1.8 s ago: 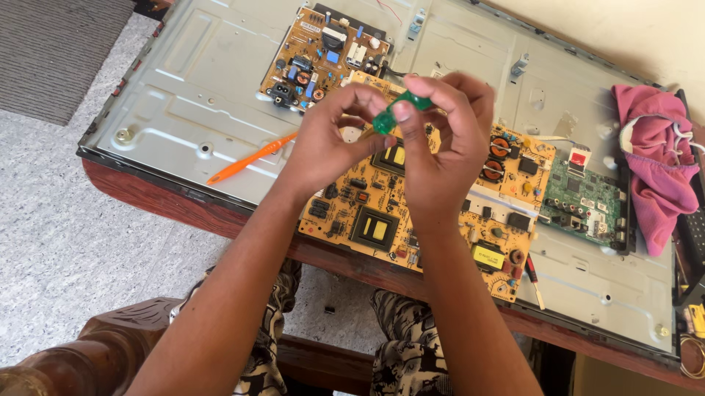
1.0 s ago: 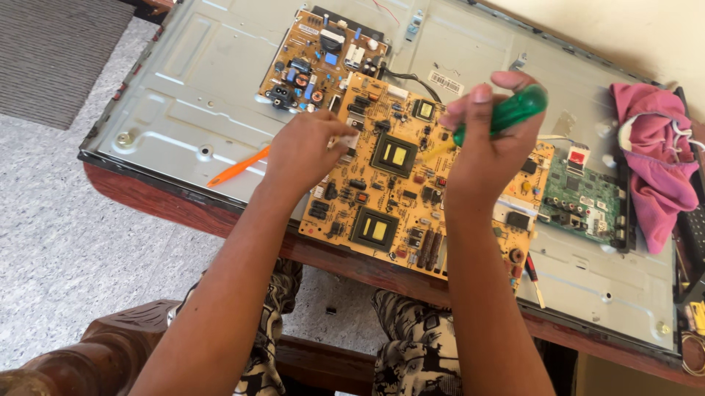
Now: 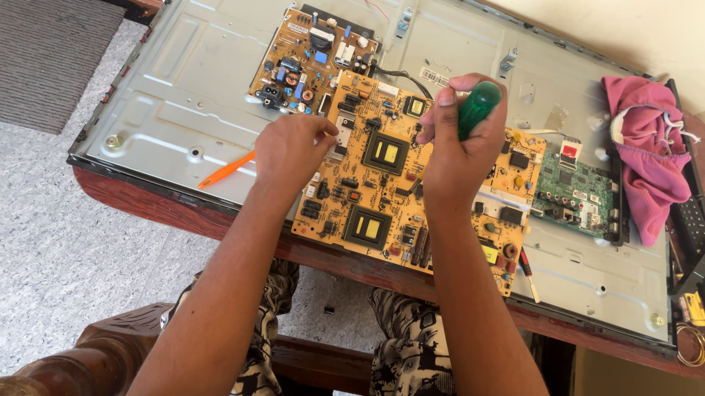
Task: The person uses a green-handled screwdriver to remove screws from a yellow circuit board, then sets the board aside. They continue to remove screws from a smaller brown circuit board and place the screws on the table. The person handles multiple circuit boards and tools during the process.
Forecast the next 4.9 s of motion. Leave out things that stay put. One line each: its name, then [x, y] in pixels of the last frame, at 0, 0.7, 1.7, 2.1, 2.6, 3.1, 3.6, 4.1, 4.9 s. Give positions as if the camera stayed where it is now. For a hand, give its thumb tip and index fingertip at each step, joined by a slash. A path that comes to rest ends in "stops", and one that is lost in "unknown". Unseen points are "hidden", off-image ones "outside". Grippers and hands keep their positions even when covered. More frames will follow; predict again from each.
green-handled screwdriver: [463, 125] [460, 126] [422, 104] [404, 108] [383, 93] [386, 93] [388, 89] [374, 85] [369, 69]
left hand: [334, 138]/[333, 133] [336, 145]/[337, 140] [322, 129]/[330, 114] [342, 143]/[357, 116] [339, 141]/[354, 114] [354, 122]/[366, 93] [365, 115]/[362, 101] [354, 110]/[352, 100] [357, 110]/[358, 103]
right hand: [447, 91]/[455, 86] [444, 93]/[451, 89] [408, 91]/[449, 81] [388, 96]/[427, 76] [359, 85]/[393, 61] [365, 88]/[389, 69] [368, 80]/[406, 41] [359, 74]/[388, 27] [374, 50]/[379, 2]

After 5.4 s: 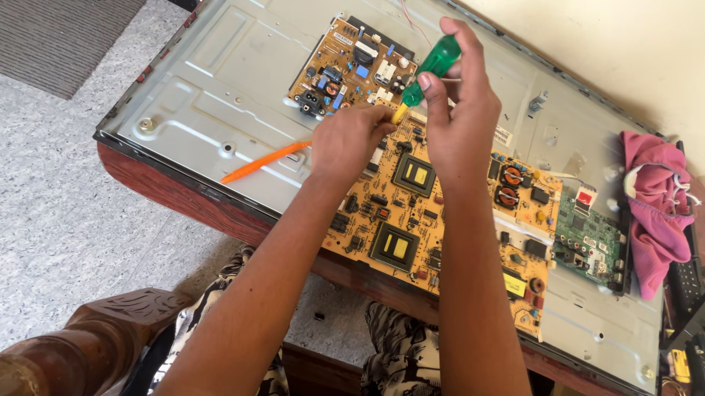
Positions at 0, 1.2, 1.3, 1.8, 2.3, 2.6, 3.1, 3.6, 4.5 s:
green-handled screwdriver: [418, 89] [416, 93] [417, 94] [415, 89] [422, 93] [428, 92] [445, 97] [440, 99] [460, 95]
left hand: [395, 128]/[388, 121] [400, 130]/[386, 121] [399, 134]/[383, 125] [382, 148]/[383, 126] [379, 192]/[383, 115] [382, 191]/[390, 117] [400, 193]/[399, 120] stops
right hand: [426, 67]/[452, 30] [414, 71]/[432, 35] [418, 71]/[436, 37] [433, 64]/[447, 35] [426, 61]/[452, 45] [436, 69]/[462, 40] [457, 64]/[480, 46] [448, 65]/[465, 56] [490, 69]/[513, 46]

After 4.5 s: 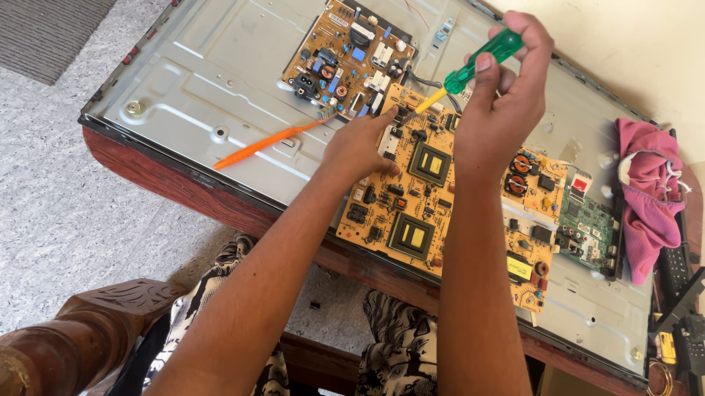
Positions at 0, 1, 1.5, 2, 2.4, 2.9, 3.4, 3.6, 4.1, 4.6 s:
green-handled screwdriver: [457, 79] [447, 80] [449, 82] [446, 84] [445, 78] [454, 83] [437, 79] stops
left hand: [395, 178]/[393, 106] [395, 179]/[393, 106] [393, 179]/[392, 107] [392, 179]/[392, 108] [392, 179]/[388, 105] [391, 123]/[390, 96] [424, 100]/[418, 90] [427, 104]/[423, 96] [425, 109]/[417, 99] [418, 109]/[416, 97]
right hand: [489, 52]/[512, 28] [472, 49]/[489, 30] [476, 54]/[492, 33] [462, 54]/[484, 25] [450, 45]/[473, 26] [462, 48]/[469, 44] [463, 50]/[460, 31] [467, 46]/[466, 41] [479, 42]/[472, 37] [483, 42]/[468, 52]

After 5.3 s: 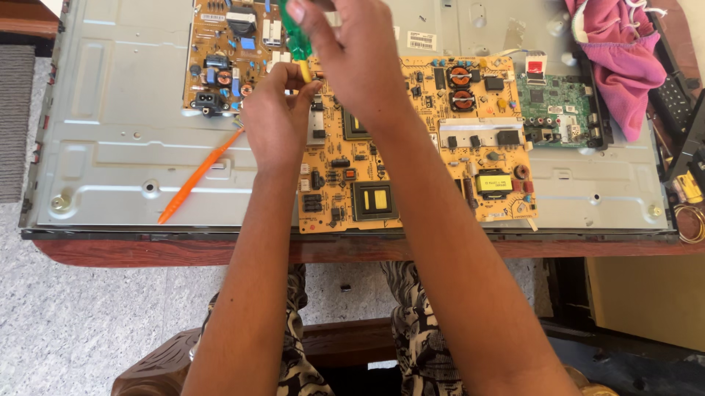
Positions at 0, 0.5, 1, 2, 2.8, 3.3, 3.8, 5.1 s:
green-handled screwdriver: [298, 44] [302, 39] [334, 40] [303, 44] [305, 41] [308, 39] [300, 43] [300, 47]
left hand: [318, 83]/[302, 81] [317, 84]/[303, 81] [317, 87]/[313, 73] [314, 99]/[309, 92] [311, 88]/[307, 79] stops
right hand: [294, 5]/outside outside outside [276, 9]/[290, 4] [285, 7]/[295, 3] unknown

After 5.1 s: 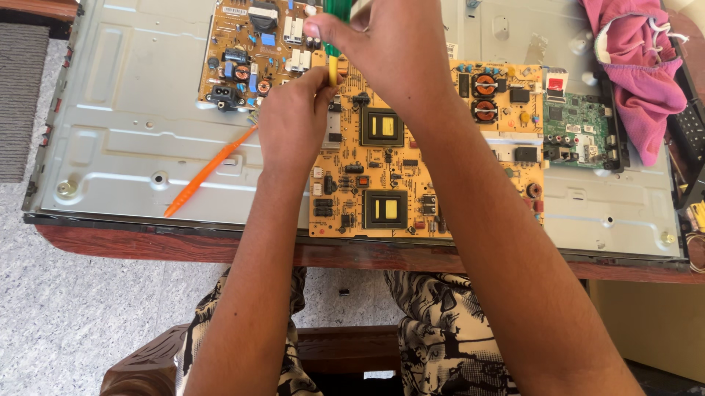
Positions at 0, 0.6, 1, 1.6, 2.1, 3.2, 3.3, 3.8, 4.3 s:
left hand: [334, 84]/[329, 80] [335, 84]/[335, 80] [335, 84]/[330, 84] [331, 81]/[328, 84] [329, 83]/[330, 87] [335, 86]/[336, 77] [332, 87]/[335, 77] [329, 100]/[331, 82] [330, 116]/[330, 87]
right hand: [308, 25]/[338, 15] [308, 21]/[344, 14] [305, 24]/[341, 20] [301, 26]/[338, 22] [303, 19]/[341, 15] [317, 19]/[349, 11] [317, 21]/[345, 8] [324, 22]/[346, 15] [323, 21]/[347, 5]

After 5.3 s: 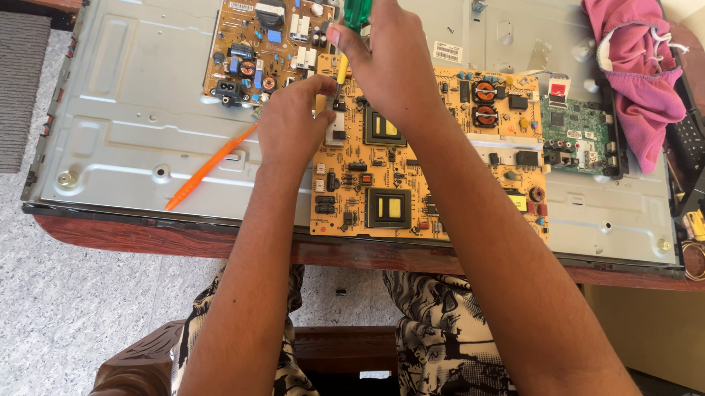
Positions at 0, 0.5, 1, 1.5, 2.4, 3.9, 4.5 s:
left hand: [333, 115]/[332, 88] [332, 115]/[330, 89] [333, 115]/[333, 87] [332, 115]/[332, 88] [331, 115]/[332, 88] [327, 112]/[332, 91] [333, 96]/[323, 97]
right hand: [325, 26]/[353, 7] [318, 34]/[358, 4] [322, 25]/[360, 5] [321, 29]/[358, 6] [319, 28]/[357, 7] [334, 47]/[329, 33] [317, 40]/[329, 24]

